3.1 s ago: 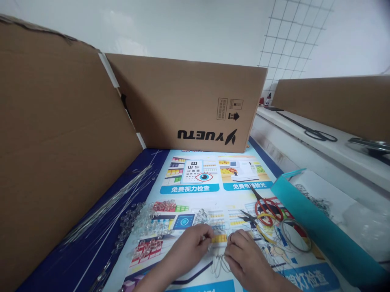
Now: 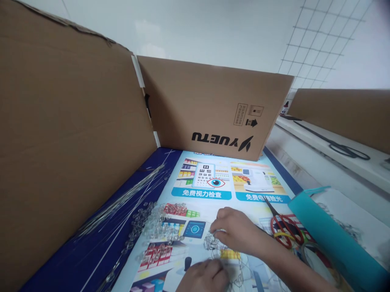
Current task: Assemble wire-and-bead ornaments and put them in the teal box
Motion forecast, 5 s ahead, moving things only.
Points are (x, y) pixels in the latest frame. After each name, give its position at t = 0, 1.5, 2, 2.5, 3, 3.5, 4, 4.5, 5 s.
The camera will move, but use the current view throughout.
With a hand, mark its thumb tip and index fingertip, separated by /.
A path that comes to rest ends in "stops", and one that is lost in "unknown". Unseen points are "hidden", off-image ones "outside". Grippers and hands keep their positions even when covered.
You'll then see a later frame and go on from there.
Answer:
tangled bunch of silver wire pieces: (211, 241) (215, 238) (219, 235) (219, 240) (220, 240) (221, 241) (220, 241) (220, 239) (223, 239)
left hand: (222, 282)/(224, 279) (223, 281)/(226, 277) (211, 250)/(218, 246) (211, 243)/(224, 237) (211, 243)/(219, 239) (211, 239)/(218, 239) (210, 244)/(218, 244) (214, 248)/(222, 241) (217, 236)/(221, 237)
right hand: (218, 233)/(213, 237) (230, 241)/(225, 242) (231, 241)/(228, 237) (229, 243)/(227, 235) (225, 245)/(227, 237) (228, 244)/(226, 234) (226, 247)/(224, 234) (226, 242)/(227, 230) (225, 242)/(228, 231)

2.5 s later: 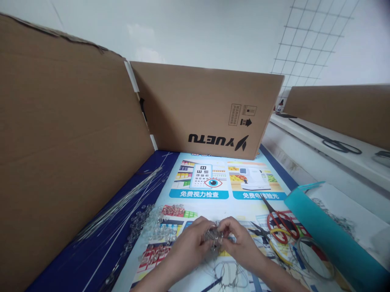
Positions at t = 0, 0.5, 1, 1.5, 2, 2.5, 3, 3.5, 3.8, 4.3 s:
left hand: (207, 241)/(219, 234) (207, 241)/(214, 237) (206, 237)/(213, 236) (205, 242)/(213, 241) (210, 246)/(217, 239) (212, 233)/(216, 235) (209, 238)/(207, 239) (209, 238)/(212, 239) (213, 241)/(216, 236) (210, 242)/(216, 236)

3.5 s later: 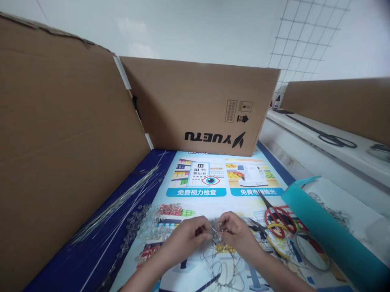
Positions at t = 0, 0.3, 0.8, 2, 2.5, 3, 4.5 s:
tangled bunch of silver wire pieces: (216, 231) (213, 231) (213, 232) (209, 229) stops
left hand: (206, 236)/(209, 237) (211, 238)/(214, 233) (207, 239)/(213, 233) (203, 221)/(203, 224) (192, 240)/(204, 231) (204, 236)/(207, 240) (203, 227)/(205, 231)
right hand: (218, 235)/(220, 224) (217, 237)/(219, 224) (217, 236)/(218, 225) (223, 241)/(216, 223) (221, 242)/(212, 226) (220, 237)/(213, 226) (216, 241)/(211, 241)

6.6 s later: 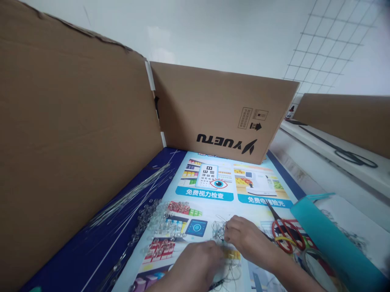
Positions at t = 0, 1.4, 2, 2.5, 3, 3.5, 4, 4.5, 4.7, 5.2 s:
tangled bunch of silver wire pieces: (219, 232) (227, 234) (227, 233) (227, 231) (227, 231) (228, 230) (230, 226) stops
looped wire ornament frame: (229, 273) (238, 268) (238, 268) (238, 268) (238, 268) (238, 268) (228, 245) (223, 246) (220, 248) (220, 249)
left hand: (218, 260)/(222, 266) (220, 237)/(225, 240) (217, 235)/(223, 239) (217, 235)/(222, 239) (217, 235)/(222, 239) (227, 261)/(230, 257) (239, 274)/(242, 265) (245, 264)/(250, 244) (246, 258)/(252, 240) (238, 265)/(248, 242)
right hand: (229, 237)/(231, 244) (235, 243)/(233, 240) (238, 237)/(235, 239) (242, 234)/(233, 237) (237, 236)/(229, 235) (240, 235)/(233, 237) (239, 242)/(233, 239) (238, 239)/(234, 240) (238, 235)/(234, 238) (237, 231)/(235, 236)

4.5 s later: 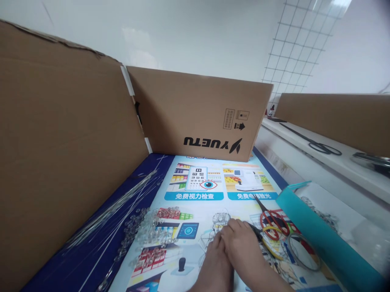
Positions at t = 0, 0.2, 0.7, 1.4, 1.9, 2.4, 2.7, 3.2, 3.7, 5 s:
looped wire ornament frame: (210, 242) (207, 244) (207, 244) (217, 252) (208, 249) (224, 267) (223, 266) (220, 268) (223, 267) (222, 258)
left hand: (236, 256)/(240, 236) (236, 251)/(241, 233) (229, 258)/(237, 235) (213, 282)/(223, 263) (222, 261)/(227, 253) (217, 259)/(226, 254) (216, 271)/(227, 253) (222, 276)/(226, 260) (215, 278)/(227, 255) (202, 255)/(205, 260)
right hand: (228, 234)/(225, 236) (228, 231)/(224, 234) (226, 227)/(225, 232) (227, 228)/(225, 234) (226, 235)/(224, 239) (228, 239)/(226, 244) (228, 241)/(226, 244) (222, 252)/(219, 249) (226, 245)/(227, 252) (229, 244)/(228, 252)

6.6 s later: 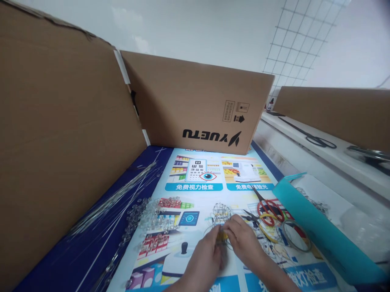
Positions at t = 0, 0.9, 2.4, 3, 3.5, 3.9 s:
looped wire ornament frame: (223, 243) (230, 247) (230, 251) stops
left hand: (216, 247)/(224, 229) (224, 245)/(229, 241) (214, 245)/(217, 246) (214, 244)/(216, 243) (216, 243)/(216, 243) (212, 245)/(216, 244)

